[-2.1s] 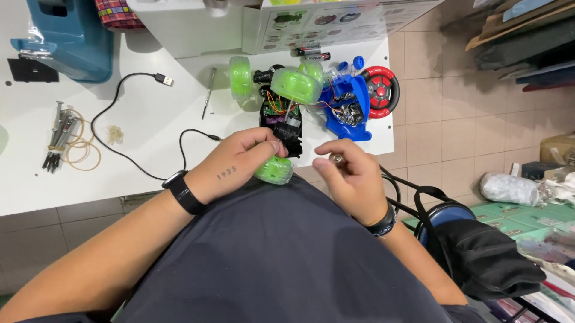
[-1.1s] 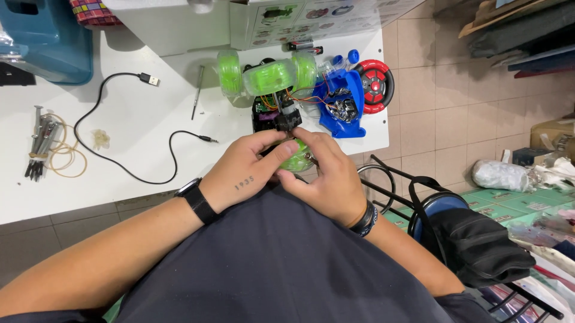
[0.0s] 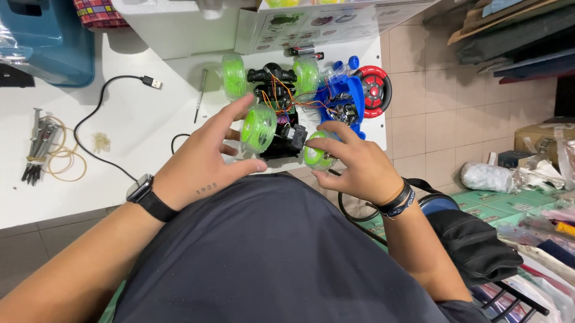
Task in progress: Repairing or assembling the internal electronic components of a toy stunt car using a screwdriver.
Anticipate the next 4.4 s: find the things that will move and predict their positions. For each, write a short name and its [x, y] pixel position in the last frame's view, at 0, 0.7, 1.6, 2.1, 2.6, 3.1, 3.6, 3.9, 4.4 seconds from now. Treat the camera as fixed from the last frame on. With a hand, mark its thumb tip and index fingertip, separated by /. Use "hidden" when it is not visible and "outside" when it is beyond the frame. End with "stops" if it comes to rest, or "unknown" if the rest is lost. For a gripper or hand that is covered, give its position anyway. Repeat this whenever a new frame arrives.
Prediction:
motor axle with two green wheels: [292, 136] [282, 145] [279, 138] [277, 135] [277, 138] [277, 141] [274, 146] [273, 142] [276, 140]
metal screwdriver with round cap: [331, 160] [320, 158] [319, 149] [318, 146] [329, 149] [303, 174] [295, 172] [289, 166] [287, 160]
left hand: [264, 167]/[252, 96] [252, 174]/[243, 125] [247, 168]/[238, 120] [246, 165]/[236, 118] [257, 147]/[240, 111] [200, 134]/[203, 118] [192, 149]/[195, 133] [192, 140]/[195, 126] [203, 123]/[204, 116]
right hand: [316, 171]/[310, 146] [314, 167]/[302, 136] [319, 160]/[300, 125] [315, 155]/[299, 117] [310, 150]/[317, 125] [293, 168]/[289, 152] [283, 166]/[278, 146] [279, 166]/[276, 134] [279, 164]/[281, 129]

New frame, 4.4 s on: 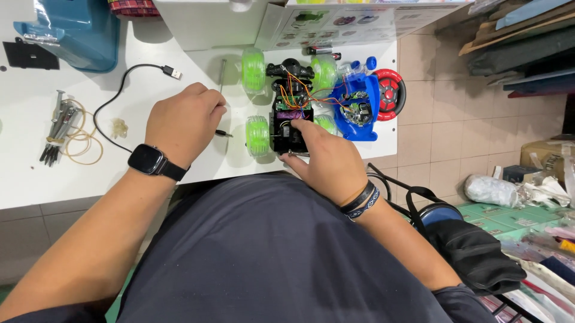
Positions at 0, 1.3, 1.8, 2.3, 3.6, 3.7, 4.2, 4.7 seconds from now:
metal screwdriver with round cap: [297, 154] [298, 140] [301, 147] [354, 141] [352, 184] [355, 180] [351, 188] [353, 145]
thin silver precision screwdriver: [222, 79] [226, 81] [227, 80] [231, 77] [223, 93] stops
left hand: [217, 112]/[218, 106] [206, 109]/[209, 99] [212, 110]/[213, 110] [217, 107]/[212, 112] [324, 183]/[326, 190] [327, 184]/[329, 191] [327, 183]/[332, 188] [282, 159]/[263, 151]
right hand: [289, 157]/[294, 123] [291, 133]/[285, 123] [295, 141]/[292, 120] [340, 126]/[325, 130] [341, 186]/[337, 184] [341, 185]/[336, 177] [343, 184]/[337, 183] [351, 146]/[351, 144]

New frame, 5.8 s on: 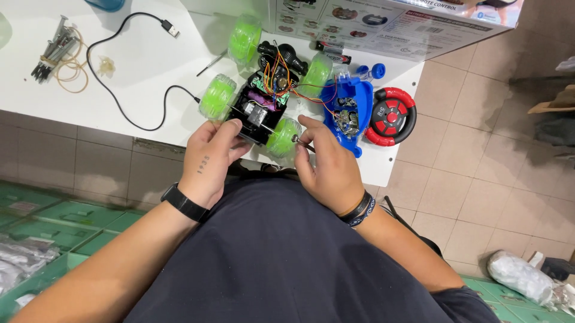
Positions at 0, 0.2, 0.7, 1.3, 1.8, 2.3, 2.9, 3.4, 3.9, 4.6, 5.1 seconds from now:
black toy car chassis with wiring: [270, 90] [268, 90] [261, 92] [259, 92] [259, 94] [258, 94] [257, 96] [257, 94] [258, 97] [269, 99] [256, 89]
motor axle with two green wheels: [255, 115] [251, 113] [242, 116] [238, 112] [237, 115] [238, 114] [236, 112] [238, 111] [239, 114] [249, 119] [232, 107]
metal screwdriver with round cap: [305, 145] [301, 144] [291, 147] [290, 150] [283, 158] [284, 165] [282, 164] [291, 144] [290, 146] [272, 127] [267, 125]
blue toy car body shell: [348, 113] [348, 113] [348, 113] [348, 113] [348, 113] [348, 113] [348, 113] [348, 113] [348, 113] [347, 125] [337, 120]
left hand: [241, 120]/[242, 128] [235, 112]/[238, 117] [225, 102]/[241, 102] [244, 109]/[245, 111] [245, 111]/[242, 112] [241, 105]/[246, 107] [245, 103]/[244, 117] [239, 106]/[245, 112] [244, 106]/[244, 110] [244, 122]/[244, 127] [232, 97]/[238, 99]
right hand: [303, 146]/[304, 146] [299, 146]/[301, 143] [289, 147]/[288, 145] [291, 147]/[286, 148] [285, 156]/[282, 156] [287, 161]/[282, 160] [284, 160]/[278, 159] [286, 142]/[280, 143] [286, 144]/[284, 145] [263, 122]/[261, 118] [267, 122]/[256, 113]

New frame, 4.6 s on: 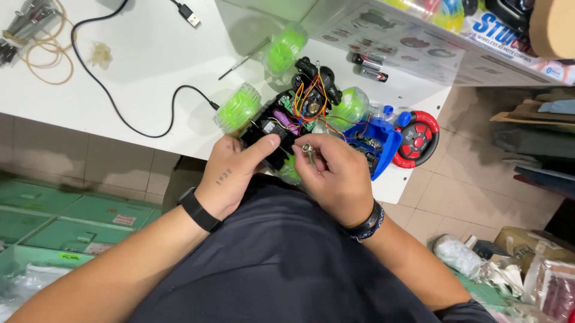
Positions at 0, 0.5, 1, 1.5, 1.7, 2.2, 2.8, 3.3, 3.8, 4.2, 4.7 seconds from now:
black toy car chassis with wiring: [295, 111] [291, 106] [289, 104] [282, 100] [278, 99] [283, 102] [278, 99] [280, 98] [285, 104] [287, 106] [290, 110]
motor axle with two green wheels: [272, 133] [268, 128] [267, 128] [261, 124] [258, 124] [265, 127] [261, 125] [261, 125] [266, 125] [267, 128] [266, 132]
metal screwdriver with round cap: [310, 154] [300, 148] [299, 148] [294, 138] [294, 135] [297, 133] [299, 135] [299, 144] [321, 136] [329, 138] [317, 138]
blue toy car body shell: [373, 146] [372, 146] [377, 139] [375, 138] [373, 137] [363, 147] [361, 146] [362, 147] [353, 158] [350, 163] [371, 148]
left hand: [271, 139]/[262, 138] [278, 124]/[271, 117] [267, 122]/[265, 106] [266, 121]/[272, 115] [263, 120]/[274, 116] [264, 127]/[271, 104] [264, 122]/[274, 121] [264, 125]/[273, 127] [268, 126]/[271, 107] [267, 127]/[265, 109] [273, 126]/[273, 119]
right hand: [300, 146]/[299, 143] [299, 142]/[289, 133] [293, 140]/[288, 136] [294, 131]/[286, 127] [293, 130]/[283, 125] [295, 129]/[284, 127] [294, 130]/[284, 129] [300, 135]/[282, 127] [313, 135]/[295, 123] [337, 140]/[322, 132] [317, 141]/[311, 132]

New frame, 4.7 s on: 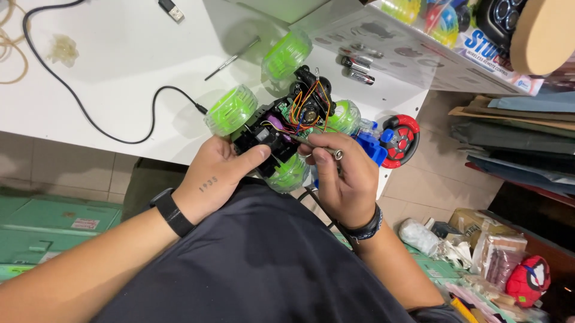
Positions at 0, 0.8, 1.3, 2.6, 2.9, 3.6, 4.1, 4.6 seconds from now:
black toy car chassis with wiring: [287, 116] [289, 116] [288, 116] [281, 122] [275, 128] [282, 123] stops
blue toy car body shell: [364, 153] [365, 151] [344, 187] stops
left hand: [272, 134]/[268, 124] [272, 140]/[265, 124] [275, 136]/[267, 123] [262, 139]/[260, 129] [261, 141]/[258, 134] [262, 142]/[258, 142] stops
right hand: [320, 150]/[312, 140] [327, 153]/[315, 145] [326, 152]/[314, 143] [301, 124]/[297, 104] [297, 136]/[304, 121] [294, 139]/[301, 144] [301, 145]/[297, 142] [304, 133]/[293, 122]

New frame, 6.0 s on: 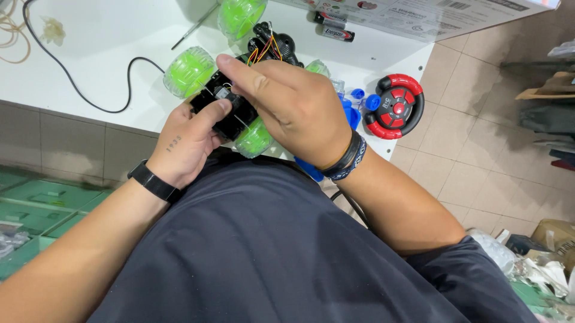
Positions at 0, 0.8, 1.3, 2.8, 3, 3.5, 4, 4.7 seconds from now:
black toy car chassis with wiring: [243, 72] [247, 72] [244, 72] [246, 73] [255, 75] stops
metal screwdriver with round cap: [236, 87] [234, 92] [244, 88] [242, 89] [243, 89] [246, 93] stops
left hand: [227, 103]/[227, 95] [227, 103]/[227, 93] [228, 102]/[230, 91] [219, 96]/[235, 96] [225, 100]/[234, 94] [224, 93]/[234, 84] [228, 100]/[234, 92] [231, 99]/[236, 92]
right hand: [242, 85]/[225, 61] [237, 92]/[229, 71] [232, 88]/[239, 86] [227, 85]/[229, 78] [225, 83]/[231, 78] [229, 84]/[241, 80] [226, 80]/[240, 80] [227, 78]/[243, 86]

